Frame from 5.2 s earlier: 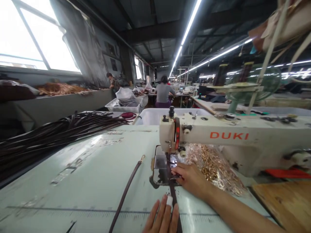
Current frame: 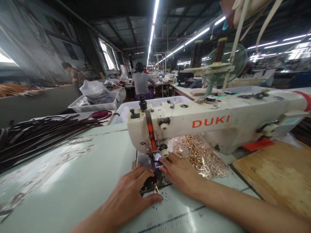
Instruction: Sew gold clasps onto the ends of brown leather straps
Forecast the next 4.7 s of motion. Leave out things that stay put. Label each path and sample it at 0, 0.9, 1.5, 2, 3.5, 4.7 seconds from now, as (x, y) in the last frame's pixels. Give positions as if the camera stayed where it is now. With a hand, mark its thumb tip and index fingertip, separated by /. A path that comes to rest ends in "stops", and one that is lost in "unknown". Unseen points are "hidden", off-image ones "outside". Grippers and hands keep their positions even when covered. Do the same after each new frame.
brown leather strap with gold clasps: (155, 173) (151, 176) (148, 172) (147, 171) (151, 172) (151, 161)
left hand: (160, 194)/(156, 179) (149, 179)/(147, 170) (147, 173)/(147, 169) (147, 170)/(145, 166) (152, 181)/(153, 174) (149, 164)/(152, 165)
right hand: (161, 168)/(159, 161) (160, 172)/(161, 168) (159, 171)/(159, 166) (155, 168)/(155, 167) (175, 192)/(169, 198) (170, 181)/(156, 172)

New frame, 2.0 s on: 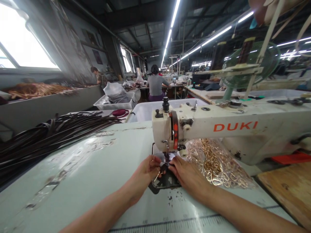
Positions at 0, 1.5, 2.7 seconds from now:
brown leather strap with gold clasps: (163, 168) (167, 170) (167, 160)
left hand: (163, 167)/(161, 163) (168, 178)/(169, 172) (164, 162)/(168, 164)
right hand: (171, 167)/(170, 166) (192, 192)/(185, 198) (185, 182)/(171, 171)

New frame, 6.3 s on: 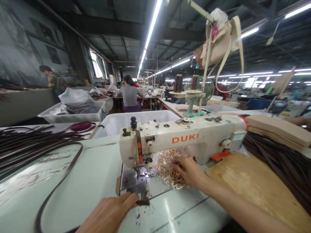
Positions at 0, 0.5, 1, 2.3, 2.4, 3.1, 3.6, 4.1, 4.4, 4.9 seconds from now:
brown leather strap: (54, 188) (82, 170) (83, 171) (82, 175) (81, 175) (88, 172) (91, 170) (92, 170) (92, 167) (98, 156)
gold clasp: hidden hidden hidden hidden hidden (141, 190) (144, 189) (142, 187) (138, 189) (137, 185)
small thread snips: hidden hidden hidden (146, 186) (147, 186) (154, 185) (155, 188) (154, 183) (151, 181) hidden
left hand: (126, 204)/(141, 205) (137, 188)/(141, 194) (138, 192)/(141, 197) (135, 193)/(137, 197) (135, 192)/(138, 197) (138, 193)/(140, 191) (136, 193)/(139, 192) (136, 189)/(140, 193) (135, 188)/(136, 192) (134, 187)/(135, 188)
right hand: (171, 168)/(172, 174) (177, 158)/(173, 157) (177, 154)/(176, 157) (141, 188)/(141, 191) (140, 190)/(138, 193) (145, 187)/(140, 190) (140, 191)/(140, 195) (140, 190)/(142, 195) (140, 187)/(142, 195) (144, 188)/(138, 190)

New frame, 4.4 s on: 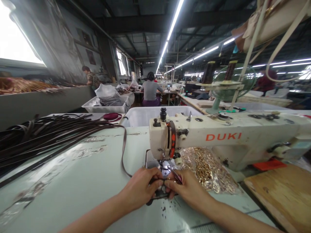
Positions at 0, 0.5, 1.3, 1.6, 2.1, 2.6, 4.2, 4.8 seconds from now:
brown leather strap: (123, 152) (127, 143) (143, 132) (136, 123) (137, 124) (137, 124) (121, 146) (118, 146)
gold clasp: (164, 182) (161, 177) hidden hidden (161, 175) (162, 177) (166, 171) (166, 168)
small thread snips: (177, 177) hidden hidden hidden hidden (172, 178) hidden (172, 167)
left hand: (161, 180)/(162, 184) (158, 179)/(159, 179) (157, 178)/(160, 175) (158, 171)/(162, 169) (158, 174)/(161, 172) (157, 173)/(160, 172) unknown
right hand: (166, 181)/(168, 188) (168, 182)/(163, 182) (168, 181)/(166, 183) (172, 179)/(164, 175) (171, 176)/(168, 177) (173, 169)/(173, 171) (175, 169)/(172, 167) (173, 167)/(171, 170)

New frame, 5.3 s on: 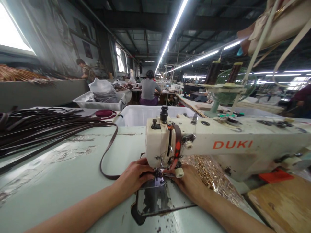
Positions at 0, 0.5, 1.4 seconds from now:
brown leather strap: (108, 148) (114, 154) (162, 213)
left hand: (154, 175)/(158, 175) (152, 178)/(157, 180) (154, 183)/(152, 182)
right hand: (173, 175)/(169, 179) (167, 178)/(169, 173) (162, 186)/(165, 177)

